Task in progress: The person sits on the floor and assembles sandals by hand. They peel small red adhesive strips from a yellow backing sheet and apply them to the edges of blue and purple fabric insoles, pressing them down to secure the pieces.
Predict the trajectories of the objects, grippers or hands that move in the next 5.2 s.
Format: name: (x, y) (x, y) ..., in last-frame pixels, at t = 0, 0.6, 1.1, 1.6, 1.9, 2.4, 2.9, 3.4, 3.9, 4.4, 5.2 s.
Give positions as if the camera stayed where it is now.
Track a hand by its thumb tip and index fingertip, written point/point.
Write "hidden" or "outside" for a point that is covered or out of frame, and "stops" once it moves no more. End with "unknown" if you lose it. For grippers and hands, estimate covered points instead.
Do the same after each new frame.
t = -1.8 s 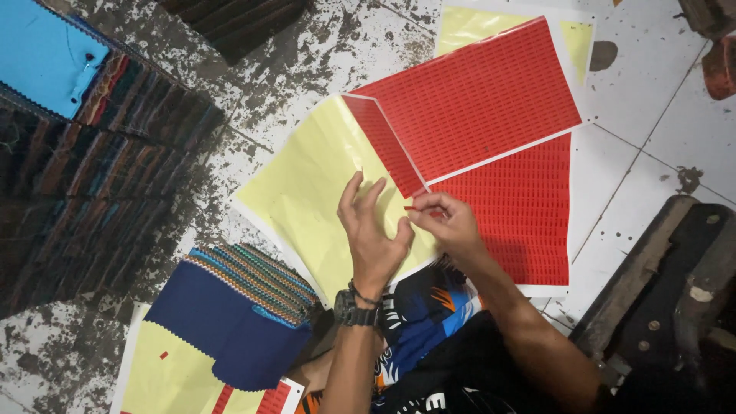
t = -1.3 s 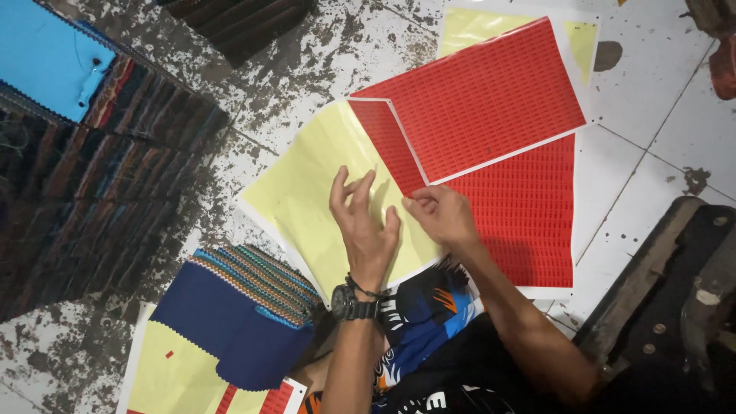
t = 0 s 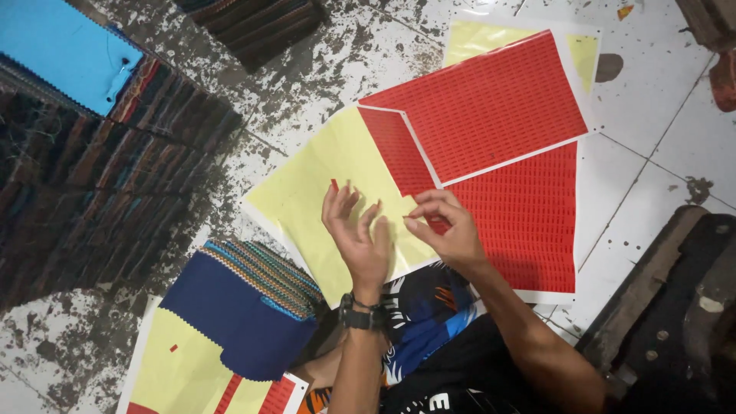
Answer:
fabric swatch book: (245, 308) (245, 308) (245, 308) (245, 308) (245, 308) (245, 308) (245, 308) (245, 308) (245, 308) (239, 322) (222, 342)
small red sticker: hidden hidden hidden hidden hidden outside (126, 363) (140, 335) (142, 335) (144, 334) hidden
left hand: (386, 217)/(345, 186) (390, 216)/(351, 176) (391, 226)/(352, 184) (380, 217)/(339, 187) (252, 265)/(248, 234) outside/(135, 385) (122, 398)/(96, 380) (167, 337)/(162, 328) (165, 340)/(156, 326) (148, 353)/(126, 336) (146, 360)/(116, 340)
right hand: (404, 224)/(410, 212) (407, 191)/(412, 183) (408, 198)/(408, 187) (404, 198)/(410, 190) (321, 310)/(321, 298) (172, 350)/(155, 347) (153, 337)/(153, 332) (159, 317)/(165, 312) (171, 304)/(179, 296) (168, 300)/(172, 302) (161, 335)/(160, 332)

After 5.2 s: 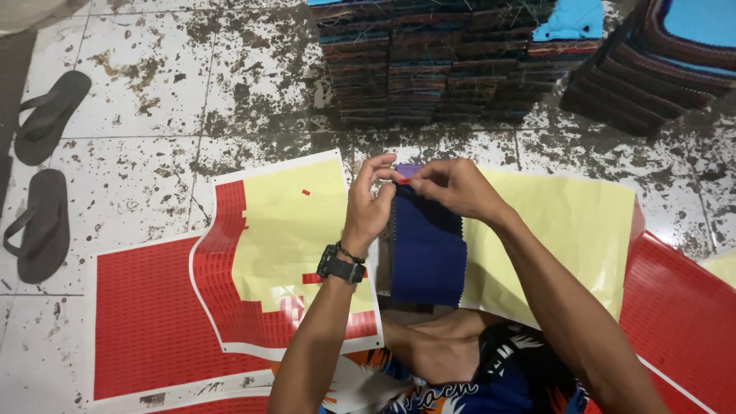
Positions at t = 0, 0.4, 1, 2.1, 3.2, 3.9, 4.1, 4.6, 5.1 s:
left hand: (389, 188)/(395, 157) (398, 185)/(396, 185) (394, 193)/(402, 179) (398, 189)/(392, 160) (388, 186)/(386, 146) (398, 188)/(397, 181) (397, 193)/(396, 185) (393, 195)/(399, 178) (395, 190)/(399, 168)
right hand: (415, 187)/(412, 184) (415, 178)/(411, 177) (416, 179)/(422, 170) (428, 206)/(431, 202) (420, 178)/(414, 171) (417, 179)/(415, 178) (412, 175)/(412, 177) (422, 178)/(424, 157) (423, 170)/(431, 176)

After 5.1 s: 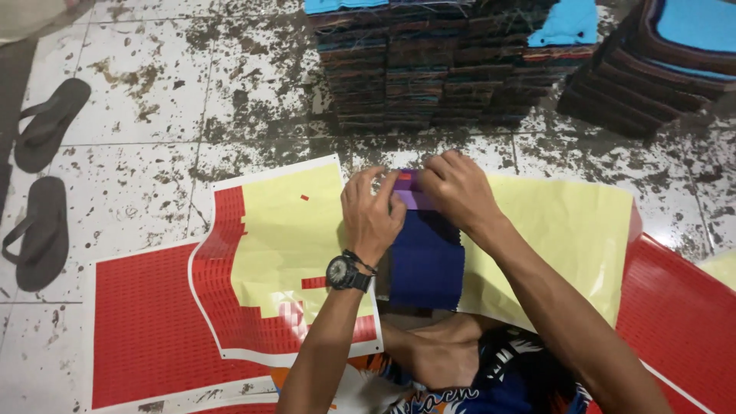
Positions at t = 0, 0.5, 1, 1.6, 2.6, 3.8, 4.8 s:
left hand: (393, 195)/(397, 173) (393, 194)/(394, 169) (370, 176)/(364, 146) (393, 190)/(393, 186) (386, 192)/(393, 172) (396, 191)/(395, 189) (395, 192)/(390, 175)
right hand: (420, 175)/(428, 180) (417, 178)/(421, 183) (410, 192)/(404, 181) (411, 180)/(411, 182) (419, 174)/(421, 177) (409, 178)/(410, 178) (421, 175)/(424, 177)

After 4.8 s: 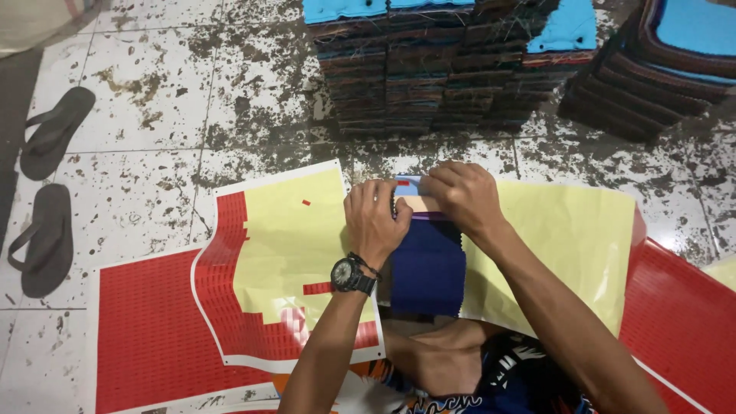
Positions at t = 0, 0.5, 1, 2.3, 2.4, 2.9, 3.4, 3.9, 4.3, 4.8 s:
small red sticker: hidden hidden (406, 203) (402, 185) (402, 185) hidden hidden hidden hidden hidden
left hand: (398, 202)/(394, 185) (382, 165)/(391, 155) (368, 156)/(369, 149) (393, 197)/(394, 183) (392, 197)/(390, 182) (382, 191)/(405, 191) (384, 190)/(401, 185) (399, 204)/(406, 189) (394, 201)/(394, 170) (392, 222)/(390, 195)
right hand: (425, 185)/(428, 187) (412, 216)/(405, 202) (414, 204)/(410, 205) (425, 190)/(429, 185) (421, 189)/(431, 189) (426, 244)/(421, 212) (425, 224)/(417, 187) (426, 313)/(420, 303) (465, 262)/(466, 222) (471, 224)/(465, 198)

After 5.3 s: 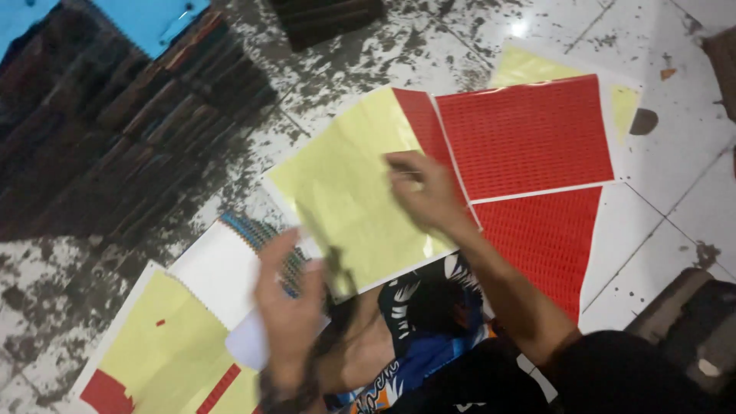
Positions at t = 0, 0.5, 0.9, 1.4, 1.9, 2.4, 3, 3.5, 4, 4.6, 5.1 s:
yellow backing sheet with red stickers: (368, 190) (375, 201) (373, 212) (375, 206) (379, 207) (377, 206) (381, 207) (378, 207) (377, 207) (385, 201) (378, 201)
small red sticker: hidden hidden hidden hidden hidden hidden (439, 202) (415, 194) (416, 195) (411, 178) hidden
left hand: (312, 260)/(296, 236) (443, 223)/(413, 178) (452, 240)/(430, 199) (449, 230)/(431, 193) (449, 226)/(436, 197) (440, 218)/(427, 194) (442, 209)/(400, 183) (442, 227)/(399, 187) (443, 227)/(406, 186) (439, 202)/(391, 171) (434, 206)/(409, 186)
right hand: (393, 179)/(385, 157) (453, 194)/(442, 183) (434, 210)/(446, 198) (435, 209)/(446, 199) (442, 210)/(445, 202) (438, 205)/(446, 193) (440, 216)/(439, 203) (434, 202)/(443, 191) (435, 200)/(444, 192) (450, 218)/(446, 190) (436, 197)/(445, 190)

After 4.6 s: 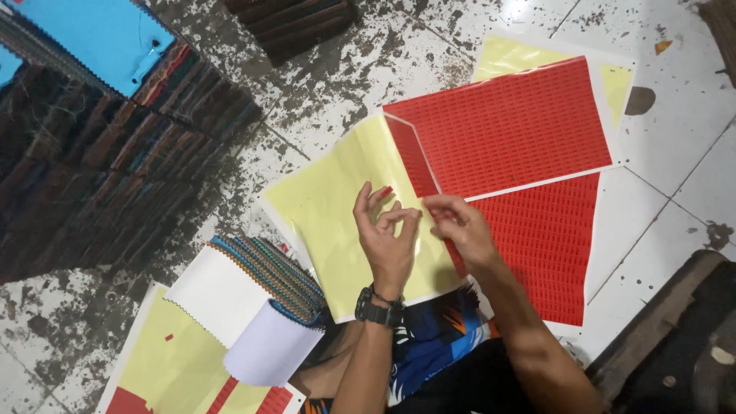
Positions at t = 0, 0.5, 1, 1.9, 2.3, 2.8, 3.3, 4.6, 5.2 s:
yellow backing sheet with red stickers: (362, 216) (358, 216) (360, 215) (359, 216) (362, 210) (363, 213) (361, 212) (344, 226) (344, 226)
small red sticker: (386, 191) hidden hidden hidden hidden hidden hidden (185, 296) (133, 387)
small red sticker: hidden hidden hidden hidden (332, 171) hidden hidden (159, 293) (82, 394)
small red sticker: hidden hidden hidden hidden hidden hidden hidden (215, 361) outside
left hand: (415, 213)/(367, 185) (414, 215)/(384, 200) (415, 212)/(386, 187) (414, 215)/(385, 172) (370, 200)/(335, 174) (405, 214)/(359, 171) (404, 218)/(361, 174) (152, 335)/(186, 292) outside/(129, 385)
right hand: (432, 226)/(427, 198) (419, 204)/(427, 197) (415, 205)/(422, 200) (415, 202)/(424, 192) (410, 214)/(414, 209) (404, 189)/(412, 182) (409, 191)/(418, 180) (254, 285)/(244, 261) (153, 367)/(147, 367)

